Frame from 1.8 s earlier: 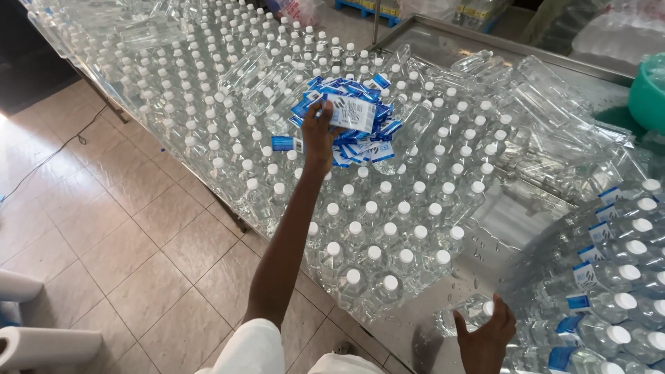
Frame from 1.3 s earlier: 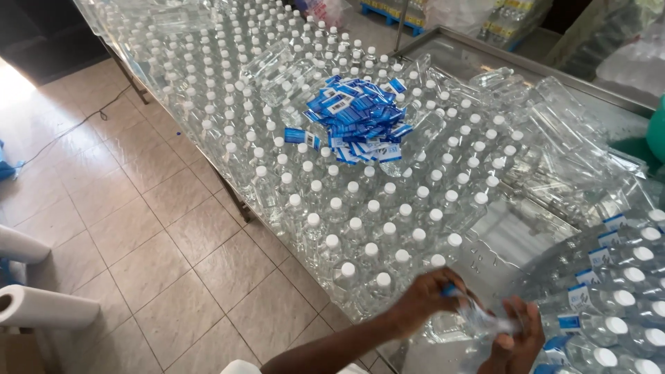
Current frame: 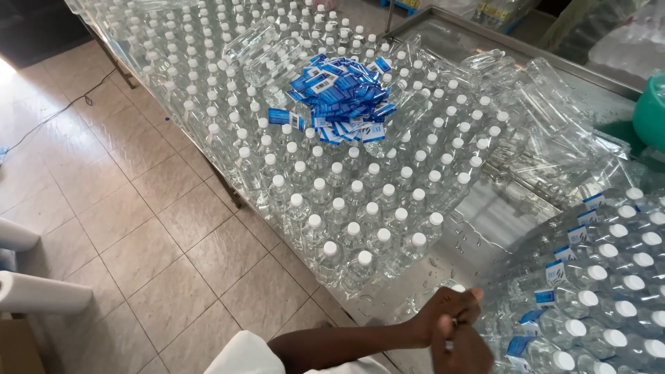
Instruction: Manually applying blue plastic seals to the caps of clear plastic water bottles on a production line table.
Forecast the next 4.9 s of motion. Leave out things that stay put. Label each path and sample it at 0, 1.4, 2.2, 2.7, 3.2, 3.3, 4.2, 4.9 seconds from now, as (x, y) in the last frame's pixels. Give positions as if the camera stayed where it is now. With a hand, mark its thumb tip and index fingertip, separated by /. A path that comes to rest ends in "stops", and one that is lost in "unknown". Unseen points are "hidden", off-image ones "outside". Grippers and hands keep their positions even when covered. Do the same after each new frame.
clear water bottle with white cap: (421, 305) (421, 305) (421, 305) (421, 305) (421, 305) (421, 305) (438, 310) (444, 305)
blue and white plastic label sleeve: hidden (447, 327) (447, 356) (482, 288) (460, 286) (462, 287) (456, 302) (454, 298)
left hand: (480, 296)/(464, 325) (451, 301)/(458, 296) (454, 316)/(447, 335) (476, 292)/(464, 286) (464, 293)/(452, 288) (459, 290)/(458, 285) (449, 294)/(462, 280) (439, 294)/(444, 285)
right hand: (454, 314)/(452, 332) (456, 326)/(464, 318) (459, 349)/(461, 346) (467, 302)/(473, 301) (444, 309)/(455, 297) (443, 310)/(455, 299) (427, 320)/(457, 297) (467, 306)/(466, 288)

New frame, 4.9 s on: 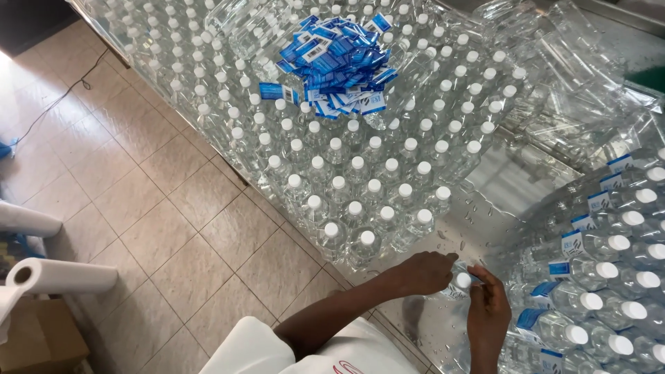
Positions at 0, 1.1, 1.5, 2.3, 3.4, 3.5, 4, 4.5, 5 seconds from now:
blue and white plastic label sleeve: (463, 278) (465, 277) (464, 280) (457, 290) (449, 290) (449, 289) (454, 290) (453, 283) (454, 276)
right hand: (478, 287)/(476, 268) (467, 298)/(484, 275) (476, 293)/(485, 272) (475, 287)/(477, 269) (468, 277)/(461, 263) (467, 275)/(461, 261) (475, 281)/(469, 262) (467, 297)/(477, 277) (470, 288)/(476, 269)

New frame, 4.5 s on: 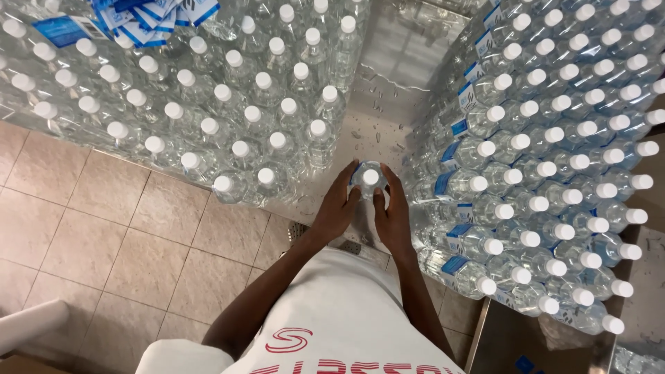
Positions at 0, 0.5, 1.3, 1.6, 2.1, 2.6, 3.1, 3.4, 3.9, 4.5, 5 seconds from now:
left hand: (356, 184)/(356, 159) (355, 170)/(356, 150) (358, 175)/(358, 159) (358, 187)/(355, 160) (364, 187)/(353, 160) (354, 187)/(353, 159) (352, 179)/(352, 157) (353, 169)/(355, 158) (354, 169)/(360, 163) (346, 171)/(355, 157) (352, 164)/(360, 154)
right hand: (380, 188)/(385, 164) (381, 177)/(383, 156) (383, 176)/(379, 159) (380, 189)/(384, 166) (381, 192)/(386, 172) (382, 193)/(391, 170) (387, 183)/(388, 164) (387, 175)/(385, 160) (383, 164)/(375, 157) (385, 167)/(375, 157) (381, 162)/(378, 151)

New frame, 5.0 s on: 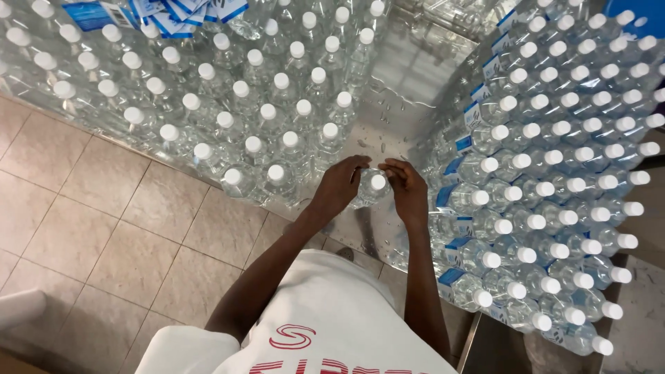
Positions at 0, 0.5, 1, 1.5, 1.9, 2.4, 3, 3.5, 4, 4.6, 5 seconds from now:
left hand: (360, 170)/(368, 161) (360, 173)/(366, 168) (356, 191)/(363, 167) (355, 178)/(361, 169) (355, 175)/(364, 165) (354, 175)/(365, 161) (348, 180)/(361, 166) (362, 199)/(364, 161) (349, 188)/(352, 177) (350, 187)/(350, 186) (349, 191)/(352, 186)
right hand: (388, 170)/(386, 159) (391, 176)/(386, 164) (391, 198)/(390, 174) (396, 183)/(387, 171) (393, 179)/(384, 170) (390, 177)/(387, 168) (365, 198)/(387, 168) (353, 202)/(392, 165) (359, 206)/(386, 172) (349, 210)/(390, 171) (356, 209)/(390, 177)

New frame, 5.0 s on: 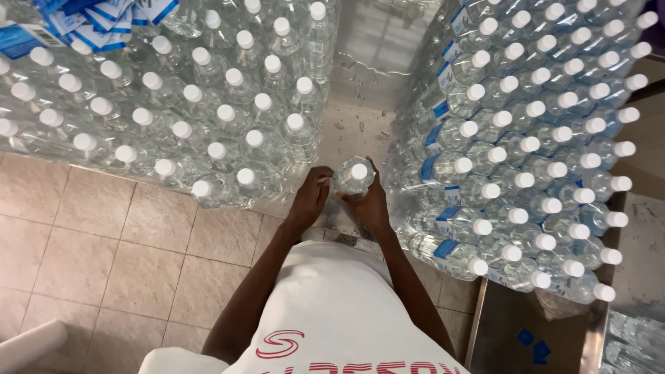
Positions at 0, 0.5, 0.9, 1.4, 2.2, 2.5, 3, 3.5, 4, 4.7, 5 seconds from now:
clear water bottle with white cap: (353, 178) (402, 194) (426, 201) (428, 196) (428, 197) (427, 196) (430, 201) stops
blue and white plastic label sleeve: (339, 181) (386, 192) (411, 197) (419, 192) (419, 194) stops
left hand: (328, 180)/(330, 174) (389, 206)/(385, 182) (414, 214)/(403, 189) (374, 206)/(379, 193) (417, 212)/(412, 188) (412, 212)/(411, 185) (419, 179)/(420, 138) (421, 179)/(421, 138) (337, 211)/(345, 193) (49, 86)/(36, 61) outside
right hand: (339, 196)/(370, 158) (377, 260)/(386, 240) (373, 263)/(376, 241) (358, 237)/(363, 231) (434, 198)/(453, 188) (427, 201)/(447, 189) (369, 247)/(375, 225) (371, 249)/(376, 230) (332, 217)/(342, 190) (282, 155)/(312, 122) (281, 162)/(317, 133)

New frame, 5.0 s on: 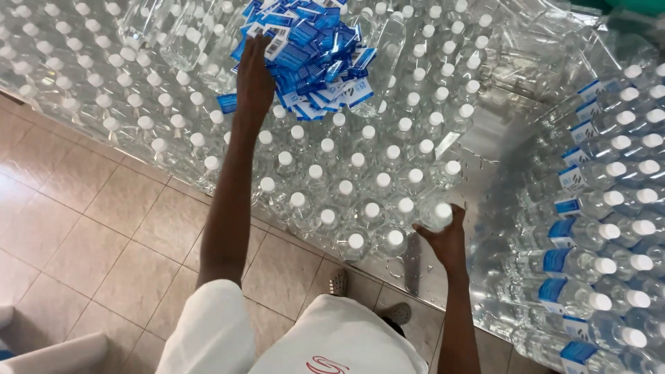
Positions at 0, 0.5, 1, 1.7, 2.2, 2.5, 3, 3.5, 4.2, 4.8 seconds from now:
clear water bottle with white cap: (434, 216) (464, 251) (467, 248) stops
blue and white plastic label sleeve: hidden (281, 42) (324, 49) (501, 282) (499, 278) (516, 282) (515, 277) (493, 289) (494, 288) (517, 321)
left hand: (261, 75)/(275, 42) (287, 59)/(297, 52) (311, 49)/(308, 42) (490, 237)/(495, 253) (486, 258)/(499, 269) (498, 235)/(486, 269) (506, 250)/(508, 254) (480, 260)/(478, 242) (472, 282)/(464, 258) (504, 290)/(501, 293)
right hand: (415, 226)/(449, 205) (448, 256)/(487, 245) (452, 259)/(490, 241) (484, 275)/(508, 275) (500, 286)/(498, 303) (529, 278)/(543, 273) (513, 287)/(532, 273) (505, 288)/(510, 281) (506, 295)/(515, 293) (528, 312)/(526, 302)

